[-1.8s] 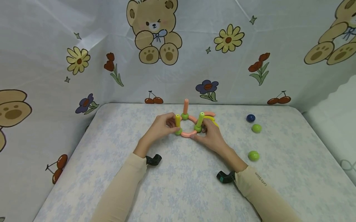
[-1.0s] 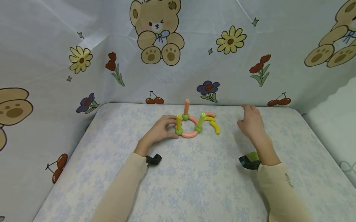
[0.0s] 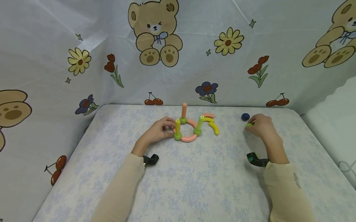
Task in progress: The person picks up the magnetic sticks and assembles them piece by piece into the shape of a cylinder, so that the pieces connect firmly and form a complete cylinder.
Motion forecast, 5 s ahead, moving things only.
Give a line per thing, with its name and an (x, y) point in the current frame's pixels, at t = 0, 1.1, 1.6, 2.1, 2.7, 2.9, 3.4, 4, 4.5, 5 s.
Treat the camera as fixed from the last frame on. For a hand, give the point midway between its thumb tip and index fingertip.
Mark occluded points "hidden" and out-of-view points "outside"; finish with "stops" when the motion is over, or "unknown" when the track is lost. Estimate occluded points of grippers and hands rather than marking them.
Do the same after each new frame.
green magnetic ball: (250, 126) (206, 115) (204, 112) (204, 110) (202, 109) (199, 109) (195, 104) (191, 103) (191, 103) (189, 102)
blue magnetic ball: (245, 117) (245, 117) (245, 117) (245, 117) (245, 117) (245, 117) (245, 117) (244, 116) (242, 119) (228, 112)
right hand: (251, 126) (207, 115) (203, 125) (198, 132) (200, 129) (200, 128) (212, 119) (244, 116) (241, 119) (229, 110)

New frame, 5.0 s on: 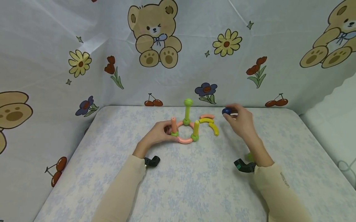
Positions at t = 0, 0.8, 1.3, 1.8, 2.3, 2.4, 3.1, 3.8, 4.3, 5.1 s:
magnetic ring frame with three upright sticks: (186, 130) (186, 129) (186, 129) (186, 131) (187, 134) (188, 135) (194, 139) stops
green magnetic ball: (188, 102) (188, 102) (188, 102) (187, 103) (190, 105) (192, 107) (199, 111) stops
blue magnetic ball: (226, 112) (198, 118) (198, 118) (198, 119) (198, 123) (200, 125) (207, 131) (208, 131) (204, 129) (209, 130)
yellow curved magnetic stick: (215, 128) (215, 128) (215, 128) (213, 127) (212, 129) (211, 126) (210, 115) (209, 116) (208, 118) (211, 116)
left hand: (180, 136) (181, 135) (181, 136) (180, 137) (180, 139) (180, 140) (186, 145) stops
right hand: (228, 111) (200, 119) (212, 116) (215, 126) (213, 127) (213, 124) (212, 116) stops

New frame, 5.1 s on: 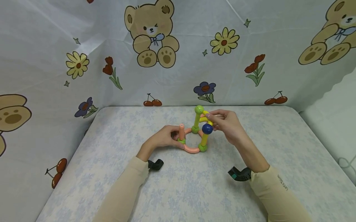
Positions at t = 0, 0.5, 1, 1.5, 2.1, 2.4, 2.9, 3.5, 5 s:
magnetic ring frame with three upright sticks: (194, 139) (193, 139) (193, 139) (191, 134) stops
green magnetic ball: (199, 110) (200, 109) (198, 109) (194, 105) (183, 106) (180, 106) (180, 110) (178, 113) (176, 116)
blue magnetic ball: (207, 129) (207, 128) (206, 128) (204, 122) (205, 114) (203, 111) (203, 110) (200, 108) (195, 107)
green magnetic ball: (253, 155) (253, 155) (253, 155) (253, 155) (253, 155) (253, 155) (253, 155) (253, 157) (200, 123)
yellow curved magnetic stick: (208, 115) (208, 114) (208, 115) (203, 110) (194, 106) (192, 105) (191, 106) (188, 106) (183, 107)
left hand: (186, 144) (186, 144) (186, 143) (184, 140) (180, 134) (183, 130) (184, 135) stops
right hand: (210, 116) (210, 115) (212, 117) (202, 137) (201, 130) (201, 127) (226, 131) (253, 151) (202, 123)

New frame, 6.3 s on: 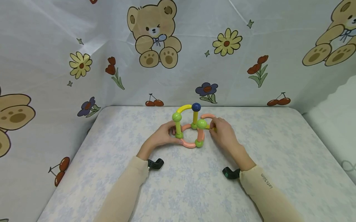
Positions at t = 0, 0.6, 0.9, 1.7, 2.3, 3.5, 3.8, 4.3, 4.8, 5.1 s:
magnetic ring frame with three upright sticks: (191, 134) (191, 135) (192, 135) (191, 135) (191, 134) (187, 128) (187, 125) stops
blue magnetic ball: (196, 107) (196, 107) (196, 108) (196, 108) (195, 107) (186, 101) (183, 100) stops
green magnetic ball: (202, 124) (202, 124) (202, 124) (202, 125) (203, 125) (200, 115) (201, 110) (200, 110) stops
yellow curved magnetic stick: (184, 108) (184, 108) (184, 108) (184, 108) (183, 108) (176, 105) stops
yellow curved magnetic stick: (210, 127) (213, 124) (214, 123) (207, 113) (207, 115) (196, 104) (195, 100) stops
right hand: (213, 129) (216, 125) (215, 124) (208, 110) (206, 111) (199, 132) stops

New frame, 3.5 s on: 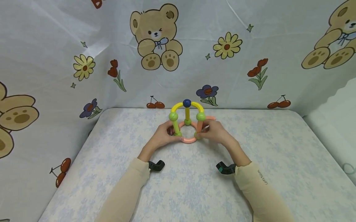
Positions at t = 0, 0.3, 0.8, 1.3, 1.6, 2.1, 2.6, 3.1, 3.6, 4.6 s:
green magnetic ball: (173, 116) (175, 116) (177, 115) (177, 115) (177, 115) (178, 116) (179, 118) (180, 118) (182, 121) (188, 126)
blue magnetic ball: (187, 103) (184, 101) (185, 100) (185, 100) (185, 100) (183, 99) (181, 101) (181, 101) (178, 104) (177, 110)
yellow curved magnetic stick: (177, 107) (176, 106) (176, 105) (176, 104) (176, 104) (175, 105) (175, 108) (175, 108) (175, 113) (177, 120)
yellow curved magnetic stick: (197, 105) (196, 102) (196, 102) (196, 102) (195, 102) (194, 101) (193, 101) (193, 102) (190, 102) (189, 106)
right hand: (200, 134) (200, 130) (199, 130) (199, 132) (199, 131) (199, 129) (199, 127) (199, 127) (199, 127) (213, 124)

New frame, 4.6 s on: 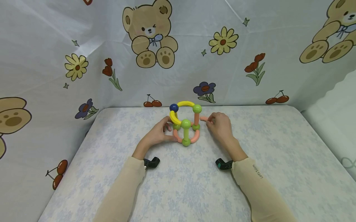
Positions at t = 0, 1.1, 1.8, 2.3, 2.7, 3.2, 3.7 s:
green magnetic ball: (186, 124) (193, 126) (192, 126) (191, 126) (192, 126) (196, 127) hidden
yellow curved magnetic stick: (174, 118) (179, 123) (178, 123) (177, 123) (178, 123) (181, 125) hidden
right hand: (211, 122) (210, 120) (204, 116) (201, 116) (201, 115) (204, 115) unknown

